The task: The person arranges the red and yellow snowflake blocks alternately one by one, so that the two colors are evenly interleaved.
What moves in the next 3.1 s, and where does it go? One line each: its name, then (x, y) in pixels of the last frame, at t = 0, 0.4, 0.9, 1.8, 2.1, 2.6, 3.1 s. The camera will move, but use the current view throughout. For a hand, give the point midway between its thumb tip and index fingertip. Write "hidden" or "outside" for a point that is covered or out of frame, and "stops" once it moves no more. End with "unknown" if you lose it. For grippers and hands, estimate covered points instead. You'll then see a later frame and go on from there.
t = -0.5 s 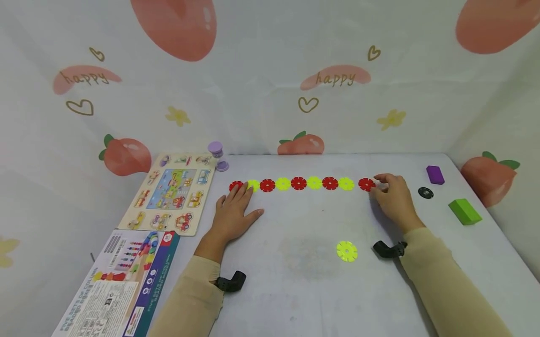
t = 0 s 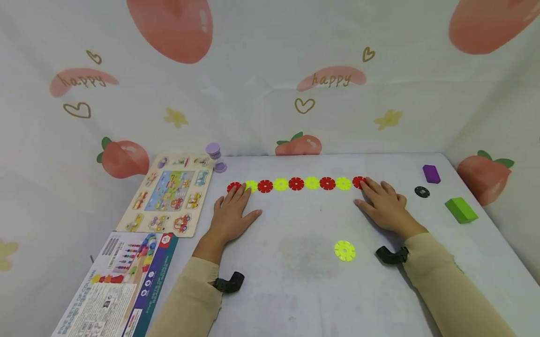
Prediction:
yellow snowflake block: (344, 250) (344, 250) (344, 250) (347, 250) (359, 215) (379, 183) (376, 182)
right hand: (358, 193) (354, 194) (370, 187) (348, 251) (364, 216) (382, 181) (374, 191)

